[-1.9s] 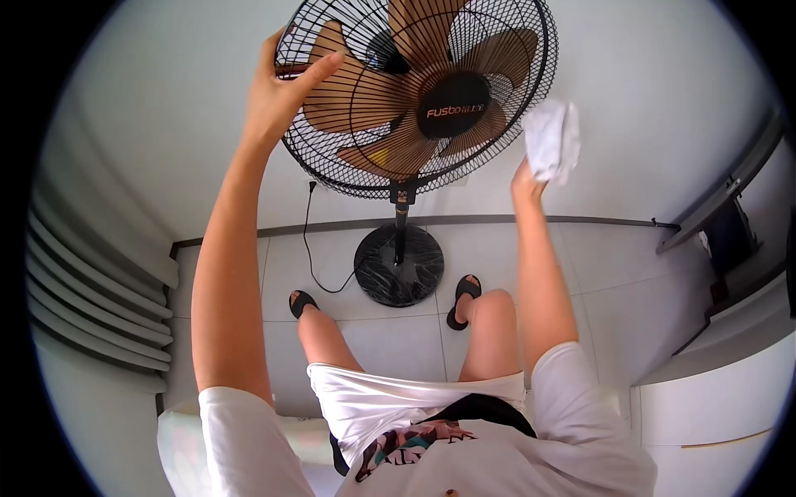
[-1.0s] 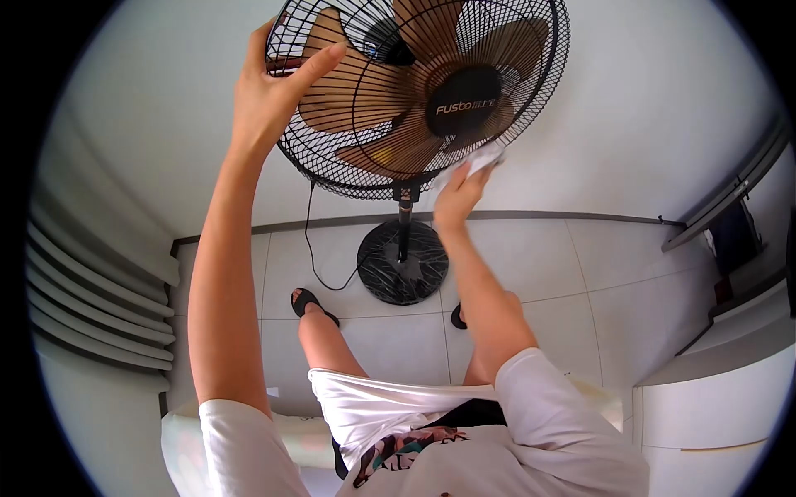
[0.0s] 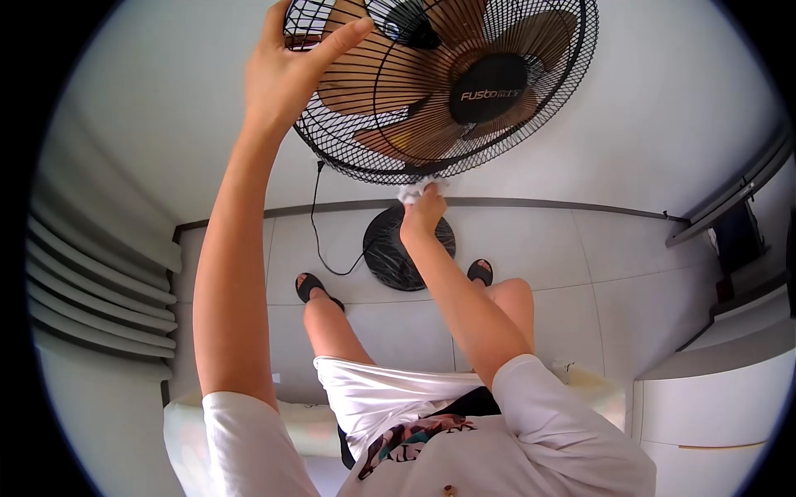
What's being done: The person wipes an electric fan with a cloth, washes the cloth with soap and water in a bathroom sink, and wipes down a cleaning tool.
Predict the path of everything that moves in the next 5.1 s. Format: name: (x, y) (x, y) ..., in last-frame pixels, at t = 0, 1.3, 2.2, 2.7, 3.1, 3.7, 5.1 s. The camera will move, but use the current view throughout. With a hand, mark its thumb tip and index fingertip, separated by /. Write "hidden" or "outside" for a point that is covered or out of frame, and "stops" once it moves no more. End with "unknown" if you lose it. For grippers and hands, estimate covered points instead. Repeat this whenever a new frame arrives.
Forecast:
stained white cleaning cloth: (422, 189) (430, 232) (562, 189) (682, 246) (742, 278) (773, 249) (775, 233)
left hand: (374, 18)/outside (318, 53)/(239, 33) (487, 288)/(480, 272) (664, 279)/(652, 277) (743, 242)/(738, 235) (774, 251)/(768, 247) (778, 227)/(777, 228)
right hand: (439, 182)/(424, 183) (461, 213)/(429, 203) (582, 187)/(570, 172) (691, 248)/(684, 234) (748, 285)/(745, 274) (777, 250)/(771, 249) (778, 246)/(778, 245)

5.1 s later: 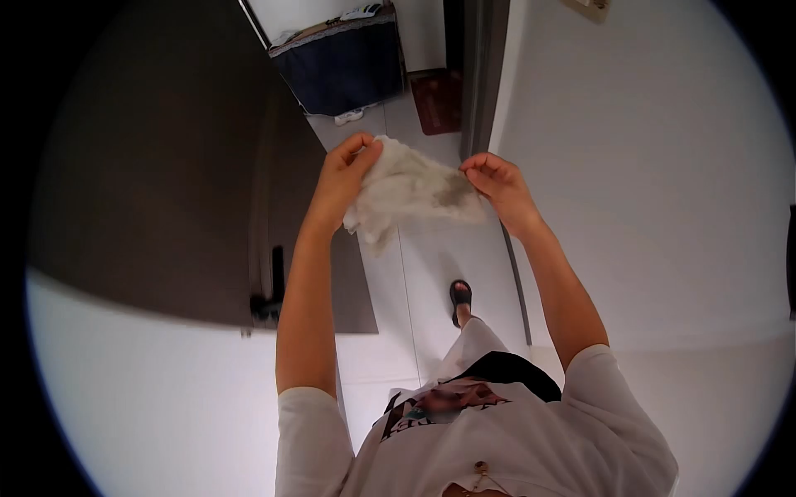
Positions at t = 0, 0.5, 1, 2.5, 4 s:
stained white cleaning cloth: (408, 189) (391, 86) (348, 40) outside (598, 36)
left hand: (381, 144)/(385, 153) (382, 80)/(379, 87) (341, 29)/(341, 32) outside (597, 28)/(600, 31)
right hand: (470, 173)/(463, 172) (409, 68)/(406, 67) (374, 46)/(373, 45) outside (510, 61)/(507, 59)

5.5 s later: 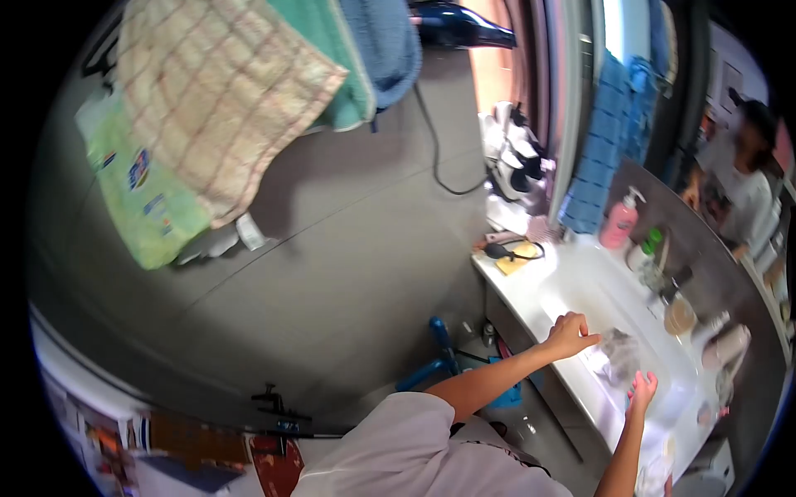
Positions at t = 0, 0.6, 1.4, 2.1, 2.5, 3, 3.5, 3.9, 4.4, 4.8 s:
stained white cleaning cloth: (618, 357) (672, 347) (620, 353) (625, 364) (616, 357) (637, 349) (628, 362) (626, 348) (630, 366) (622, 357)
left hand: (595, 337)/(585, 328) (643, 312)/(644, 297) (606, 337)/(590, 338) (625, 348)/(627, 357) (608, 348)/(611, 356) (635, 342)/(635, 350) (618, 352)/(614, 356) (624, 347)/(628, 353) (629, 351)/(631, 361) (616, 350)/(617, 357)
right hand: (639, 373)/(648, 372) (659, 382)/(660, 375) (635, 350)/(640, 351) (636, 346)/(634, 353) (621, 353)/(622, 352) (639, 347)/(639, 349) (649, 365)/(649, 373) (627, 343)/(625, 350) (637, 355)/(633, 361) (624, 354)/(625, 358)

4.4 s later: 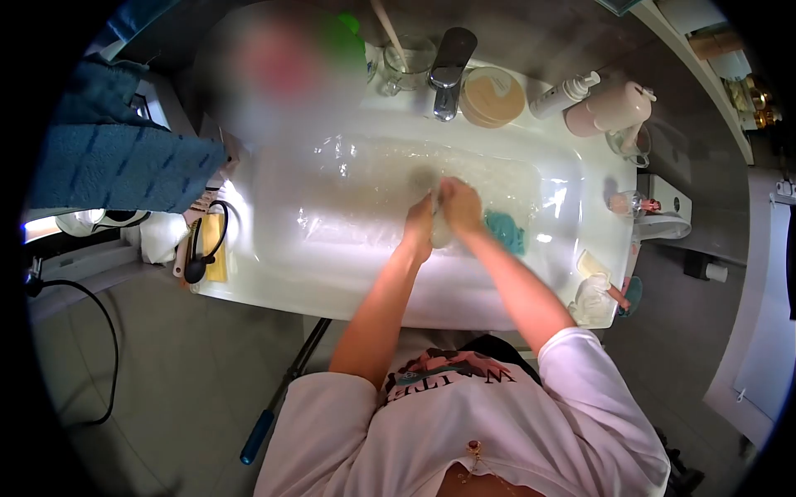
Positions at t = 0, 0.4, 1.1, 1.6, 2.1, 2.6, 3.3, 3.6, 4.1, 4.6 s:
stained white cleaning cloth: (439, 221) (420, 208) (449, 207) (402, 207) (441, 198) (415, 194) (435, 202) (436, 193) (455, 204) (434, 188)
left hand: (425, 189)/(439, 196) (407, 193)/(419, 192) (420, 194)/(408, 194) (391, 192)/(406, 181) (405, 199)/(397, 193) (395, 177)/(417, 180) (423, 186)/(420, 192) (409, 189)/(423, 178) (443, 176)/(447, 179) (405, 180)/(423, 187)
right hand: (440, 184)/(443, 191) (420, 198)/(427, 196) (482, 168)/(484, 172) (380, 223)/(389, 225) (484, 160)/(491, 166) (385, 209)/(393, 206) (433, 201)/(439, 190) (413, 214)/(420, 212) (465, 180)/(466, 180) (411, 206)/(415, 201)

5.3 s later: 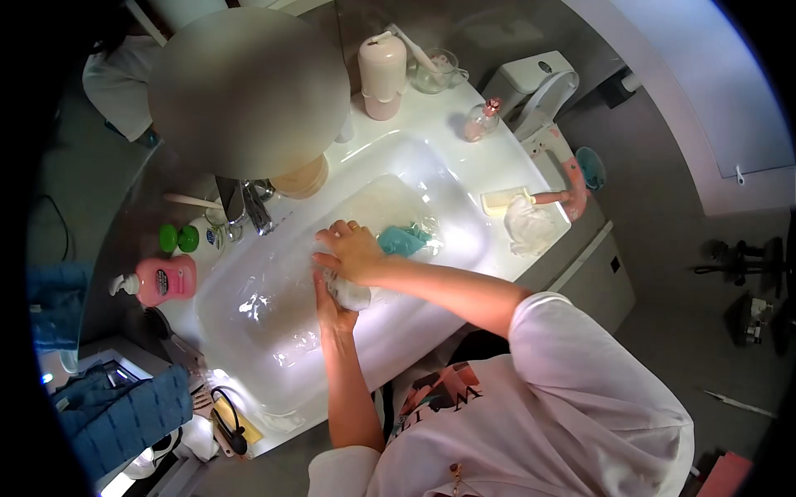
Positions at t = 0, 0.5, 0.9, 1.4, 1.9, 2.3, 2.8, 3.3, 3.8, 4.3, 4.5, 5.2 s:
stained white cleaning cloth: (345, 286) (370, 291) (380, 295) (383, 289) (386, 286) (385, 287) (380, 285) (363, 292) (336, 275) (321, 282) (343, 271) (316, 274)
white toilet lid: (546, 104) (546, 104) (548, 105) (563, 137) (556, 168) (556, 166) (549, 163) stops
left hand: (319, 269)/(336, 254) (380, 292)/(370, 286) (385, 299)/(377, 291) (386, 299)/(379, 291) (391, 297)/(384, 288) (392, 294)/(384, 286) (378, 289)/(375, 281) (349, 273)/(351, 267) (319, 279)/(323, 280) (320, 279)/(333, 272) (319, 279)/(330, 265) (308, 299)/(311, 284)
right hand: (323, 250)/(331, 242) (570, 153)/(568, 137) (544, 114)/(532, 96) (562, 146)/(562, 141) (556, 225)/(560, 213) (553, 234)/(556, 225) (586, 220)/(586, 206) (376, 267)/(371, 244) (336, 251)/(335, 235) (314, 290)/(321, 288) (334, 236)/(338, 232) (304, 311)/(316, 305)

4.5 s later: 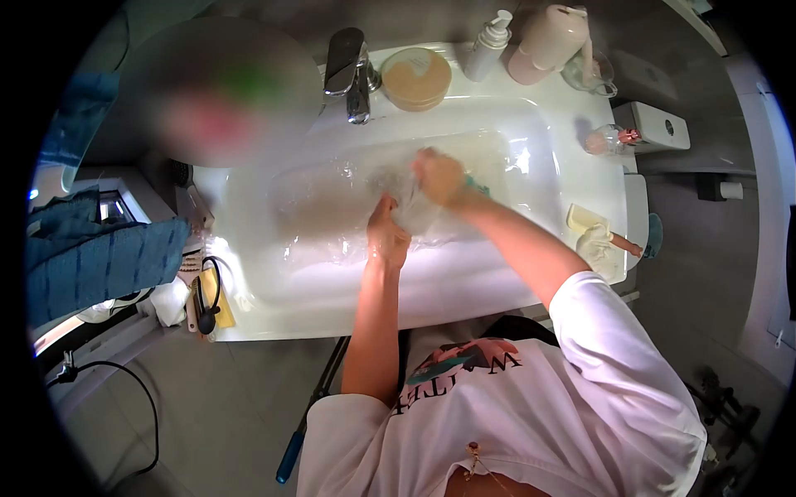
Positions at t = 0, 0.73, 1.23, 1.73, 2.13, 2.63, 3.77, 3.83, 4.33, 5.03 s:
stained white cleaning cloth: (409, 201) (384, 191) (397, 186) (414, 196) (405, 214) (338, 237) (235, 310) (236, 312) (224, 293) (233, 304)
left hand: (383, 197)/(399, 189) (359, 212)/(372, 199) (382, 205)/(370, 210) (412, 223)/(390, 198) (404, 216)/(393, 201) (326, 228)/(319, 211) (254, 314)/(227, 319) stops
right hand: (417, 164)/(422, 161) (353, 222)/(368, 223) (434, 163)/(438, 166) (425, 172)/(431, 175) (390, 189)/(395, 186) (336, 226)/(333, 213) (240, 318)/(231, 316) (241, 319)/(235, 317) (228, 300)/(222, 301) (239, 310)/(234, 309)

